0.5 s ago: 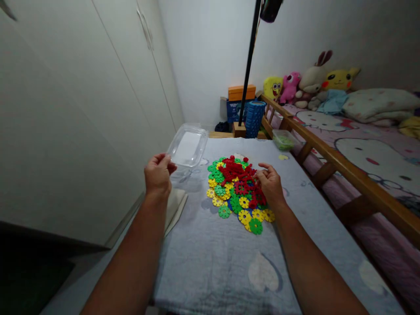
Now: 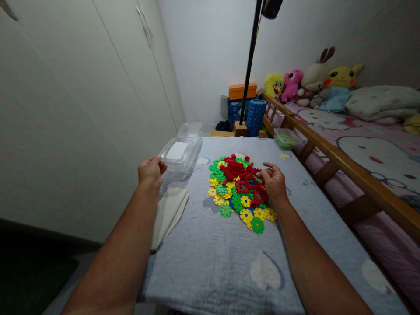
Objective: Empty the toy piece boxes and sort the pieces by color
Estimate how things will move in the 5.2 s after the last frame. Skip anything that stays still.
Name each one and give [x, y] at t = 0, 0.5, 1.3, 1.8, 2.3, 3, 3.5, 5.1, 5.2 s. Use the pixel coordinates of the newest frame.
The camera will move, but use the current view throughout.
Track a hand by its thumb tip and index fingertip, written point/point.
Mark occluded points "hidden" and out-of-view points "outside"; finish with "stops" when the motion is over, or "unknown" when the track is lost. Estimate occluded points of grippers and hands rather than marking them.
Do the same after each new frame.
small clear plastic tub: [285, 139] [285, 139] [285, 139] [284, 137] [277, 152] [269, 166] [261, 170] [237, 180] [234, 177]
clear plastic tub lid: [286, 133] [286, 133] [286, 133] [285, 132] [278, 146] [270, 160] [263, 162] hidden [281, 166]
right hand: [261, 171]/[262, 165] [276, 172]/[278, 168] [278, 151]/[279, 149] [280, 144]/[283, 141] [279, 157]/[278, 157] [263, 171]/[278, 161] [263, 178]/[271, 166] unknown

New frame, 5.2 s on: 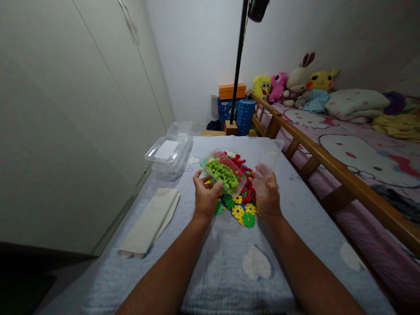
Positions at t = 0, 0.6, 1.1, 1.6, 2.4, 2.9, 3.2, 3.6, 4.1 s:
small clear plastic tub: [224, 173] [233, 166] [218, 153] [233, 169] [226, 169] [234, 168] [237, 164] [236, 162] [210, 138]
clear plastic tub lid: [268, 160] [263, 161] [259, 162] [244, 167] [226, 166] [234, 166] [237, 162] [236, 159] [210, 134]
left hand: [220, 181]/[202, 172] [230, 179]/[223, 158] [221, 173]/[203, 153] [232, 178]/[220, 169] [217, 174]/[212, 168] [224, 176]/[219, 170] [233, 184]/[226, 178] [225, 178]/[221, 183] [204, 150]/[202, 150]

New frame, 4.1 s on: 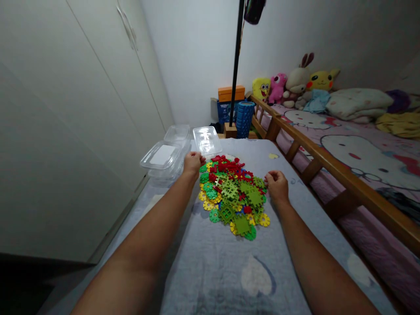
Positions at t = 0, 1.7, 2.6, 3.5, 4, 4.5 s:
left hand: [201, 154]/[198, 154] [206, 149]/[205, 152] [230, 198]/[224, 176] [215, 197]/[204, 175] [225, 197]/[223, 172] [226, 176]/[232, 162]
right hand: [267, 173]/[268, 173] [265, 177]/[265, 176] [252, 179]/[253, 175] [237, 176]/[235, 174] [239, 180]/[237, 179] [259, 171]/[254, 169]

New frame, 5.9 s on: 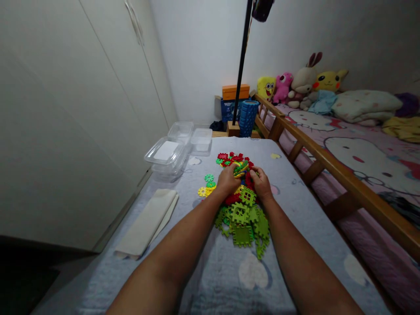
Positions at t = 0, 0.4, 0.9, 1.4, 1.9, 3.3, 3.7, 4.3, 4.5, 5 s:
pile of colorful toy pieces: [241, 194] [239, 195] [239, 195] [238, 195] [233, 193] [226, 191] [229, 190] [226, 190] [226, 189] [225, 192]
left hand: [239, 180]/[239, 167] [243, 179]/[243, 169] [233, 237]/[228, 191] [227, 213]/[226, 179] [226, 179]/[211, 162] [203, 185]/[204, 171] [212, 184]/[201, 171] [227, 198]/[214, 169] [227, 194]/[214, 166] [208, 178]/[198, 171]

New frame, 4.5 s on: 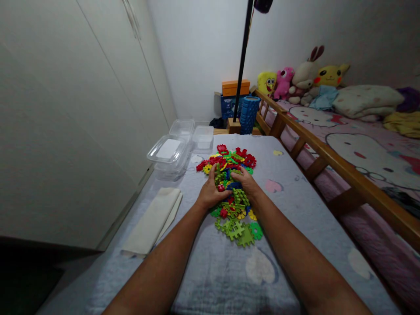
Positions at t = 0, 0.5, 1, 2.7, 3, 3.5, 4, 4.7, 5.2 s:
pile of colorful toy pieces: [230, 186] [229, 190] [232, 191] [228, 196] [229, 196] [227, 197] [234, 197] stops
left hand: [231, 192]/[217, 164] [211, 176]/[201, 169] [224, 188]/[212, 167] [207, 174]/[203, 169] [208, 174]/[204, 169] [208, 176]/[197, 165] [212, 178]/[206, 166] [206, 175]/[206, 172] [213, 179]/[208, 176]
right hand: [230, 173]/[232, 167] [235, 159]/[234, 155] [227, 163]/[231, 156] [214, 157]/[213, 151] [222, 169]/[219, 168] [198, 169]/[199, 158] [224, 161]/[226, 163] [227, 172]/[229, 172] [248, 167]/[250, 164]

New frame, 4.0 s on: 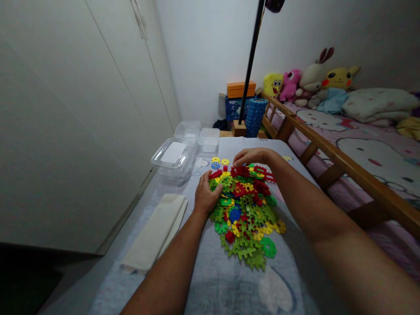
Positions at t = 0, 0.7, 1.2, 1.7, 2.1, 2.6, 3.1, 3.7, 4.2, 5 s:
left hand: [219, 184]/[212, 172] [213, 181]/[213, 178] [220, 186]/[215, 182] [232, 184]/[219, 182] [234, 183]/[220, 181] [246, 183]/[239, 173] [231, 184]/[235, 171] [230, 230]/[221, 190] [238, 201]/[233, 176] [228, 231]/[213, 190]
right hand: [232, 167]/[233, 169] [235, 179]/[236, 178] [256, 173]/[258, 170] [254, 180]/[255, 176] [252, 179]/[255, 174] [246, 180]/[244, 171] [255, 182]/[249, 178] [254, 206]/[256, 183] [238, 200]/[236, 175] [233, 173]/[238, 160]

